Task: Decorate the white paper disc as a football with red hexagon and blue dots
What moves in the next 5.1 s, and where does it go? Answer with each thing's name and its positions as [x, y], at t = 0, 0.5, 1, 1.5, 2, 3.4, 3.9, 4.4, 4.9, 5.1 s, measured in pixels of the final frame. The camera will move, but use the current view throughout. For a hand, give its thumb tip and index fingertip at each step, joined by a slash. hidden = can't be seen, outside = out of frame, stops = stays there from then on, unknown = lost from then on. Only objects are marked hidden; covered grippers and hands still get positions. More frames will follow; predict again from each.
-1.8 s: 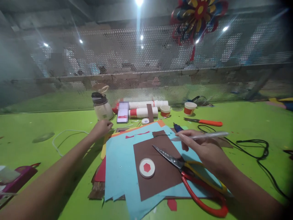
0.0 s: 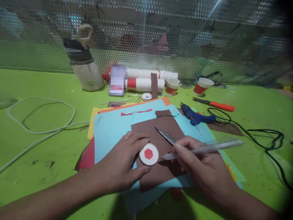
translucent silver pen: [201, 150] [198, 151] [193, 151] [195, 153] [193, 153] [186, 156] stops
left hand: [146, 167]/[151, 143] [149, 169]/[155, 148] stops
right hand: [175, 146]/[177, 160] [173, 144]/[170, 152] [170, 147]/[168, 153] [169, 148]/[170, 155] [168, 149]/[169, 154] [166, 158]/[168, 163] stops

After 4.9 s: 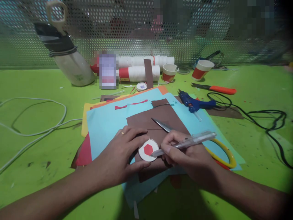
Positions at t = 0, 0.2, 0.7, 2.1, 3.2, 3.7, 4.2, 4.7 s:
right hand: [161, 146]/[165, 153] [162, 147]/[166, 154] [163, 149]/[167, 156] [164, 148]/[166, 153] [164, 148]/[167, 155] [164, 150]/[168, 157] [163, 154]/[167, 159] [163, 148]/[166, 154]

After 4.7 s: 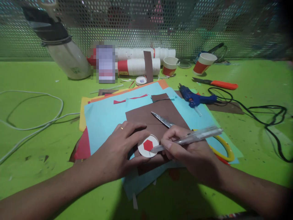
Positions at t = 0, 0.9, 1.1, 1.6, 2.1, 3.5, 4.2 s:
white paper disc with red hexagon: [148, 145] [148, 145] [148, 146] [148, 146] [150, 147] [142, 141] [145, 143]
translucent silver pen: [186, 141] [186, 141] [186, 141] [185, 142] [196, 138] [190, 135] [186, 137]
left hand: [148, 156]/[152, 137] [149, 155]/[152, 135] [149, 156]/[151, 136] [148, 155]/[151, 136] [144, 157]/[155, 133] [147, 151]/[146, 122] [145, 157]/[151, 124]
right hand: [163, 143]/[165, 148] [164, 143]/[167, 150] [163, 143]/[166, 150] [163, 148]/[166, 152] [169, 128]/[162, 127] [165, 131]/[157, 130] [162, 138]/[163, 144]

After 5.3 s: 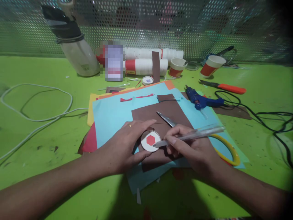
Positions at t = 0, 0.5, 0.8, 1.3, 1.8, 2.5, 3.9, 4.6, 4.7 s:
translucent silver pen: [188, 137] [188, 138] [188, 138] [187, 139] [188, 138] [188, 138] [189, 140] [197, 133] [193, 133]
left hand: [148, 150]/[157, 123] [147, 148]/[157, 124] [148, 149]/[158, 124] [148, 149]/[158, 125] [150, 149]/[157, 127] [148, 148]/[157, 127] [149, 149]/[159, 130] [147, 151]/[160, 123] [150, 157]/[161, 122]
right hand: [167, 138]/[169, 146] [165, 138]/[166, 145] [166, 139]/[168, 146] [166, 141]/[169, 148] [165, 140]/[167, 145] [166, 140]/[169, 146] [167, 144]/[170, 151] [175, 130]/[174, 138] [174, 130]/[173, 136]

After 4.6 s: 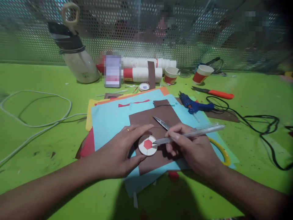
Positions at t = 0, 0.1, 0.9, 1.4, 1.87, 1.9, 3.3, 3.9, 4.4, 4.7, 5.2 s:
translucent silver pen: [188, 135] [185, 135] [182, 138] [182, 140] [182, 140] [182, 140] [181, 140] [181, 141] [180, 139] [174, 135] [173, 133]
left hand: [143, 154]/[155, 127] [146, 160]/[155, 125] [146, 153]/[152, 124] [145, 152]/[153, 128] [146, 153]/[153, 128] stops
right hand: [168, 133]/[168, 140] [167, 132]/[167, 139] [163, 139]/[165, 146] [161, 141]/[163, 147] [161, 141]/[163, 148] [161, 141]/[163, 148] [162, 143]/[165, 150] [162, 145]/[165, 152] [161, 144]/[164, 152] [157, 139]/[162, 148] [156, 139]/[161, 146]

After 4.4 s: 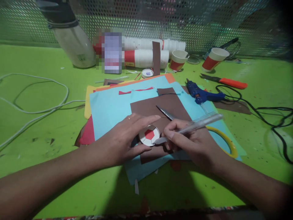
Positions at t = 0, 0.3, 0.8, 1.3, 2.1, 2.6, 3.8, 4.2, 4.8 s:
translucent silver pen: [188, 130] [181, 125] [179, 122] [200, 118] [196, 126] [197, 126] [188, 130] [186, 132] [185, 131]
left hand: [148, 143]/[159, 119] [148, 144]/[160, 119] [149, 145]/[158, 113] [144, 144]/[162, 115] [138, 151]/[161, 114] [147, 142]/[154, 109] [146, 151]/[157, 113] [144, 147]/[157, 111] [144, 147]/[156, 110]
right hand: [165, 134]/[169, 142] [162, 129]/[166, 138] [160, 129]/[165, 136] [175, 112]/[166, 112] [169, 121]/[163, 126] [173, 122]/[167, 135] [165, 132]/[167, 138] [162, 135]/[163, 140] [162, 134]/[164, 139]

